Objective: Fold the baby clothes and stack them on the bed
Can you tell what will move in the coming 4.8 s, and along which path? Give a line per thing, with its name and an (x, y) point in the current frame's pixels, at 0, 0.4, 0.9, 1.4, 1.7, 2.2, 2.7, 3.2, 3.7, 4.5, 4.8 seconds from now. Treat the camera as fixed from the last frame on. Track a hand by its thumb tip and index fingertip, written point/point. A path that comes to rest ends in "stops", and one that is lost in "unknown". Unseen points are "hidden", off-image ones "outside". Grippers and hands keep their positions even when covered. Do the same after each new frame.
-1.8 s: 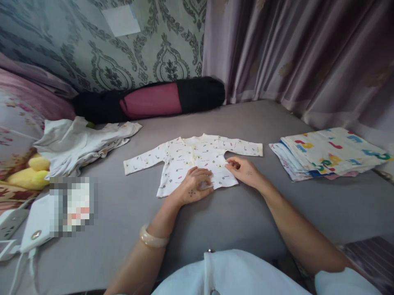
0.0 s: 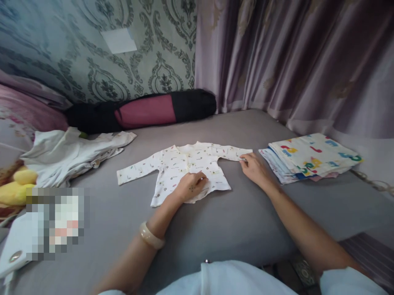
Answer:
left hand: (206, 179)/(207, 182) (205, 165)/(208, 160) (214, 154)/(213, 147) (214, 155)/(211, 146) (216, 157)/(211, 146) (218, 157)/(211, 145) (215, 159)/(212, 147) (205, 158)/(208, 151) (181, 153)/(179, 150) (181, 157)/(183, 151) (182, 159)/(185, 156)
right hand: (241, 161)/(238, 159) (242, 163)/(243, 156) (243, 158)/(245, 158) (248, 155)/(248, 154) (245, 141)/(246, 140) unknown

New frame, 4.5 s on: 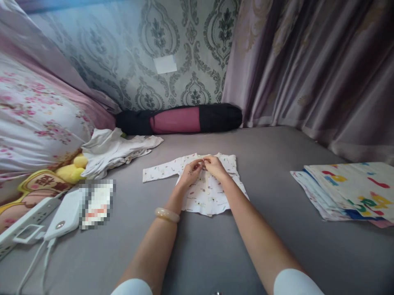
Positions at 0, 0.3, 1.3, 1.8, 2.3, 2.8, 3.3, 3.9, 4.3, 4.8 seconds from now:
left hand: (201, 166)/(203, 160) (202, 168)/(205, 165) (199, 171)/(203, 168) (198, 171)/(202, 168) (205, 173)/(206, 166) (204, 172)/(202, 164) (197, 170)/(199, 165) (164, 161)/(167, 156) (154, 165)/(156, 158) (147, 170)/(143, 168)
right hand: (204, 161)/(201, 159) (211, 164)/(207, 161) (215, 166)/(221, 158) (224, 165)/(231, 157) (214, 163)/(216, 155) (213, 162)/(216, 155) (202, 162)/(204, 156) (194, 162)/(197, 154) (189, 163)/(194, 155) (185, 164)/(188, 156)

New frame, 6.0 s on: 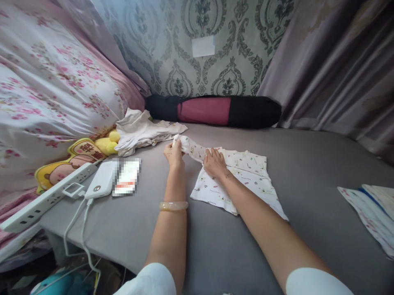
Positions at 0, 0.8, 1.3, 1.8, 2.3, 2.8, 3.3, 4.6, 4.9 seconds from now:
left hand: (180, 139)/(178, 142) (198, 136)/(197, 140) (227, 147)/(227, 148) (214, 163)/(216, 155) (217, 160)/(217, 154) (225, 163)/(224, 155) (225, 162)/(224, 155) (221, 160)/(214, 154) (218, 160)/(210, 154)
right hand: (206, 157)/(207, 150) (221, 148)/(217, 148) (239, 151)/(230, 154) (235, 158)/(234, 153) (243, 156)/(242, 151) (230, 162)/(227, 155) (230, 163)/(229, 155) (244, 159)/(250, 155) (247, 160)/(255, 157)

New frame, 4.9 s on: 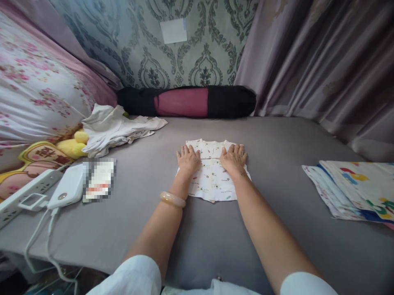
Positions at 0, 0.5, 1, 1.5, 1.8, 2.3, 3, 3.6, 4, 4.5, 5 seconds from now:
white patterned long-sleeve baby shirt: (212, 169) (214, 167) (213, 168) (214, 169) (214, 169) (213, 171) (214, 156) (215, 152) stops
left hand: (198, 151)/(191, 146) (195, 150)/(188, 148) (187, 163)/(184, 166) (185, 169)/(181, 173) (186, 182)/(181, 173) (188, 187)/(187, 184) (190, 155)/(190, 149) (199, 147)/(197, 143) (197, 151)/(191, 139) (202, 151)/(199, 148) (210, 152)/(208, 145)
right hand: (225, 149)/(234, 145) (236, 153)/(239, 148) (241, 163)/(239, 166) (245, 168)/(246, 164) (247, 183)/(246, 172) (246, 187)/(242, 185) (238, 176)/(238, 154) (230, 164)/(231, 147) (227, 160)/(235, 144) (225, 154)/(227, 149) (212, 153)/(213, 145)

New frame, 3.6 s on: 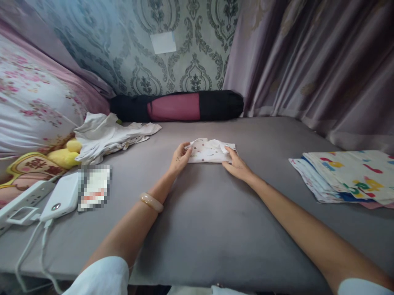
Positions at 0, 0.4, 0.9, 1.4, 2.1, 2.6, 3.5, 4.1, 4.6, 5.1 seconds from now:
left hand: (193, 148)/(191, 144) (192, 152)/(185, 141) (196, 152)/(194, 150) (205, 152)/(203, 146) (202, 151)/(196, 145) (198, 149)/(193, 144) (194, 149)/(187, 145) (188, 148)/(181, 144) (196, 149)/(191, 144) (198, 148)/(194, 143)
right hand: (224, 162)/(224, 146) (221, 158)/(227, 144) (218, 154)/(220, 149) (207, 153)/(207, 146) (211, 152)/(214, 144) (215, 150)/(220, 143) (222, 149)/(228, 144) (227, 148)/(234, 143) (218, 149)/(224, 143) (216, 147)/(220, 141)

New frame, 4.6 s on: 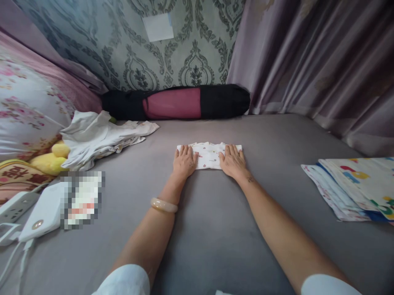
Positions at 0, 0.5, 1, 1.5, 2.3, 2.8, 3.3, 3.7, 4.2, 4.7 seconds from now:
left hand: (197, 153)/(191, 147) (199, 152)/(194, 146) (206, 157)/(203, 149) (206, 158)/(208, 151) (190, 151)/(190, 150) (185, 151)/(186, 150) (180, 149)/(182, 147) (176, 148)/(179, 146) (173, 148)/(176, 145) (171, 148)/(173, 145)
right hand: (221, 153)/(227, 145) (219, 152)/(223, 144) (214, 155)/(217, 146) (209, 157)/(210, 148) (203, 158)/(205, 149) (201, 158)/(203, 149) (196, 157)/(201, 147) (193, 154)/(199, 145) (189, 154)/(195, 145) (182, 153)/(187, 145)

